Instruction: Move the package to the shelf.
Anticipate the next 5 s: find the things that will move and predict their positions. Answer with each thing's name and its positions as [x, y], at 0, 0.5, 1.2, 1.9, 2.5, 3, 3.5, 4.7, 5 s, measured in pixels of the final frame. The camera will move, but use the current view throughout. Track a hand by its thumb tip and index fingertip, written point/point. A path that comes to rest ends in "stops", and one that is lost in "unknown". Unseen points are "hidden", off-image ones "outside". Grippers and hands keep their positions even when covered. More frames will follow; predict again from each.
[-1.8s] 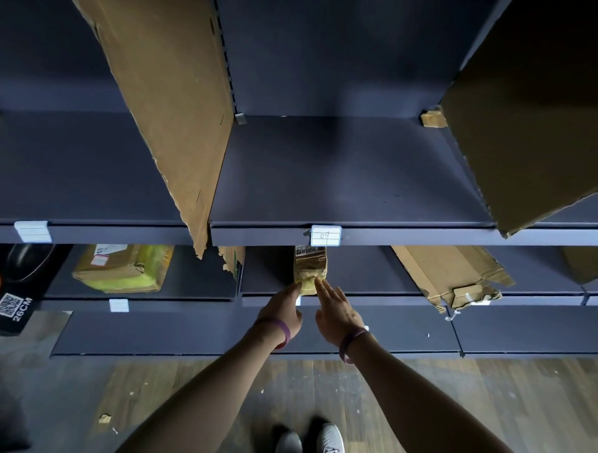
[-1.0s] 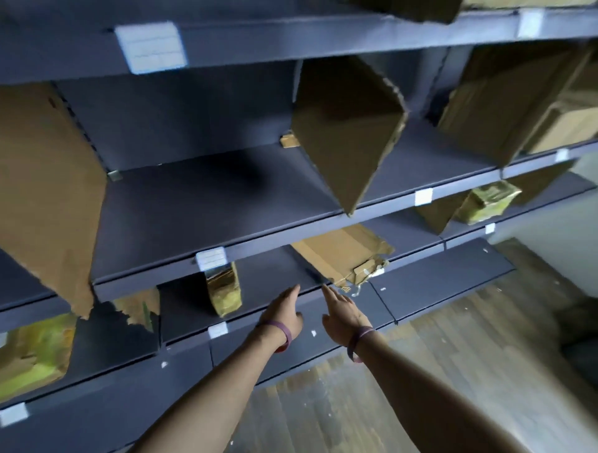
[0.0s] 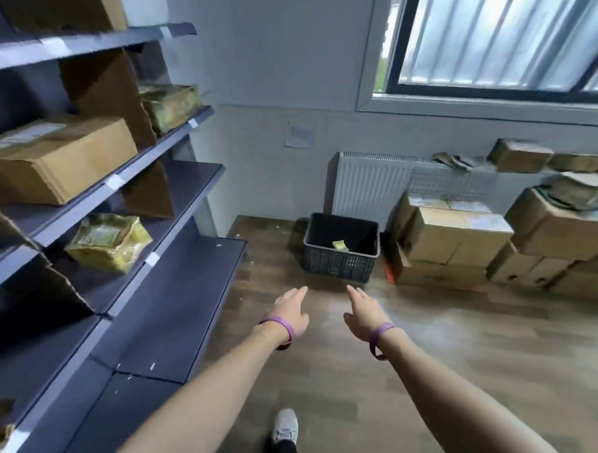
small cardboard box with white shipping label: [340, 246] [340, 246] [340, 246] [340, 246] [340, 246] [341, 245] [343, 231] [356, 123] [355, 114]
left hand: [305, 312]/[304, 285] [321, 225]/[323, 211] [343, 177]/[343, 167] [345, 167]/[344, 162] [342, 191]/[341, 189] [337, 240]/[335, 238] [342, 230]/[341, 227] [345, 126]/[348, 111] [347, 121]/[344, 111]
right hand: [349, 314]/[348, 285] [351, 236]/[356, 221] [368, 183]/[371, 174] [364, 173]/[365, 168] [358, 199]/[357, 197] [348, 245]/[348, 241] [345, 232]/[348, 231] [366, 127]/[364, 124] [363, 119]/[361, 114]

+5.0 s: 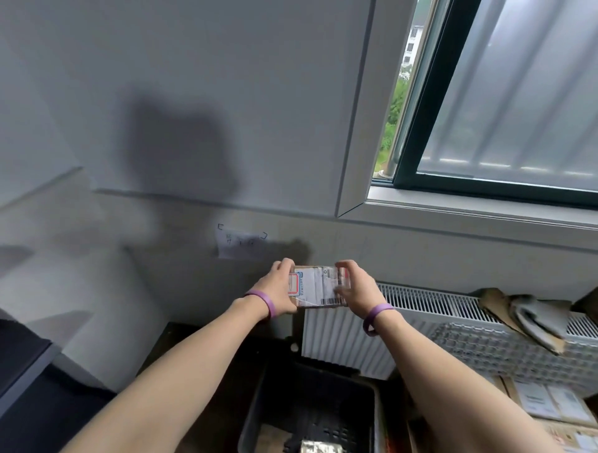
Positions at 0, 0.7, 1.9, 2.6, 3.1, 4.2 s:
small cardboard box with white shipping label: [319, 286] [308, 252] [134, 247] hidden hidden hidden
left hand: [299, 305]/[295, 271] [289, 290]/[288, 265] [129, 300]/[130, 257] unknown
right hand: [339, 291]/[338, 271] [300, 298]/[318, 239] [179, 273]/[159, 250] unknown

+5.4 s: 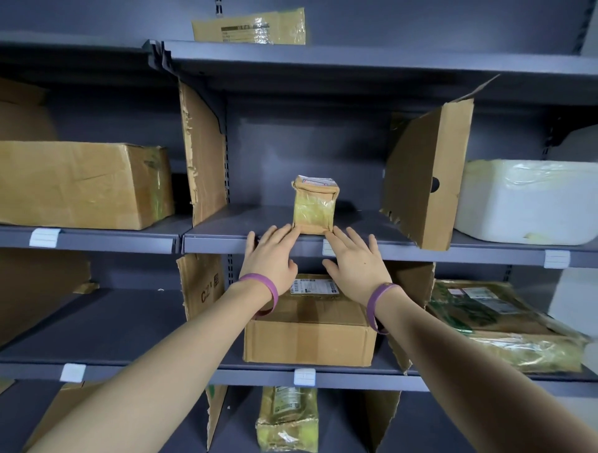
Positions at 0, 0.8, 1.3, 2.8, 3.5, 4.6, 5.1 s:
left hand: [290, 254]/[297, 219] [414, 355]/[430, 315] outside unknown
right hand: [326, 255]/[327, 226] [464, 367]/[457, 322] unknown

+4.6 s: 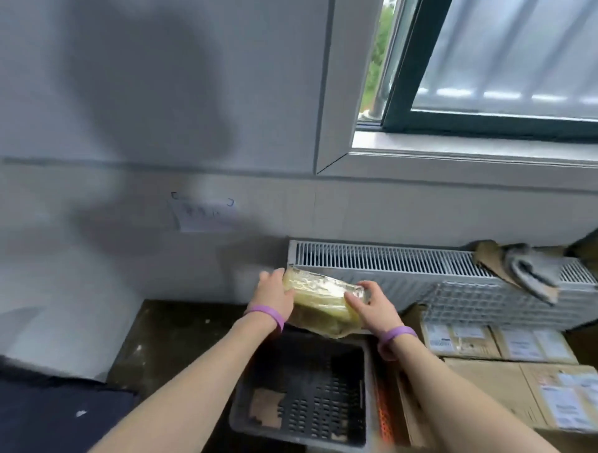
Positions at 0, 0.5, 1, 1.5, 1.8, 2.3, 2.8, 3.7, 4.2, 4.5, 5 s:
box wrapped in yellow tape with small red sticker: [322, 302] [331, 254] [321, 261] [308, 236] [306, 252] [299, 255] [303, 251] [297, 250] [293, 256] [294, 264] [288, 286]
left hand: [291, 285]/[285, 267] [297, 230]/[311, 216] [309, 224]/[324, 225] [284, 239]/[284, 183] [268, 253]/[286, 219] [277, 255]/[273, 218] [291, 263]/[294, 214] [243, 261]/[257, 234] [239, 263]/[258, 257] [242, 258]/[260, 231] [255, 248]/[261, 218]
right hand: [344, 295]/[355, 287] [349, 240]/[355, 246] [349, 214]/[327, 245] [314, 243]/[335, 198] [313, 239]/[324, 216] [326, 270]/[329, 221] [300, 247]/[325, 225] [310, 283]/[317, 229] [322, 261]/[326, 232] [330, 255]/[313, 227] [327, 257]/[299, 240]

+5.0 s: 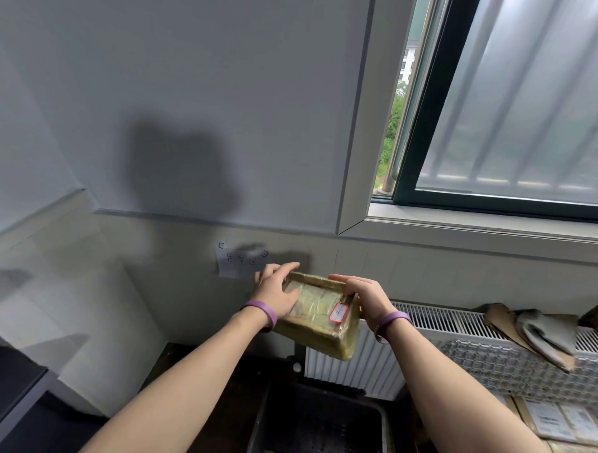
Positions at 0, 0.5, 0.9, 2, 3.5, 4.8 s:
box wrapped in yellow tape with small red sticker: [318, 314] [255, 324] [184, 313] hidden hidden hidden
left hand: [293, 287]/[298, 265] [229, 301]/[229, 302] [143, 326]/[140, 339] unknown
right hand: [347, 295]/[327, 282] [270, 283]/[264, 275] [210, 302]/[231, 288] unknown

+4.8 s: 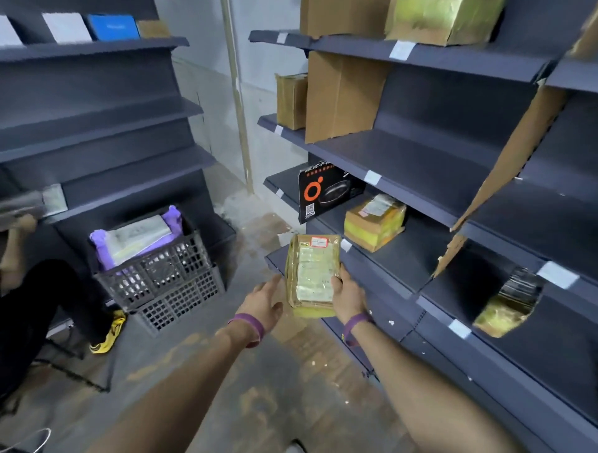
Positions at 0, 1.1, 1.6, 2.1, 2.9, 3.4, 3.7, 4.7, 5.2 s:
box wrapped in yellow tape with small red sticker: [313, 275] [262, 210] [274, 193] [294, 200] [300, 203] [298, 204] [299, 204] [305, 197] [306, 195]
left hand: [280, 302]/[279, 271] [220, 190]/[229, 180] [245, 172]/[252, 168] [267, 176]/[274, 173] [274, 182]/[283, 177] [265, 190]/[276, 185] [263, 192]/[271, 190] [276, 183]/[285, 178] [270, 155]/[281, 151]
right hand: [335, 278]/[338, 263] [258, 190]/[265, 190] [271, 177]/[278, 175] [288, 186]/[298, 184] [289, 183]/[297, 183] [279, 190]/[291, 188] [276, 203]/[281, 197] [285, 195]/[295, 184] [271, 156]/[282, 150]

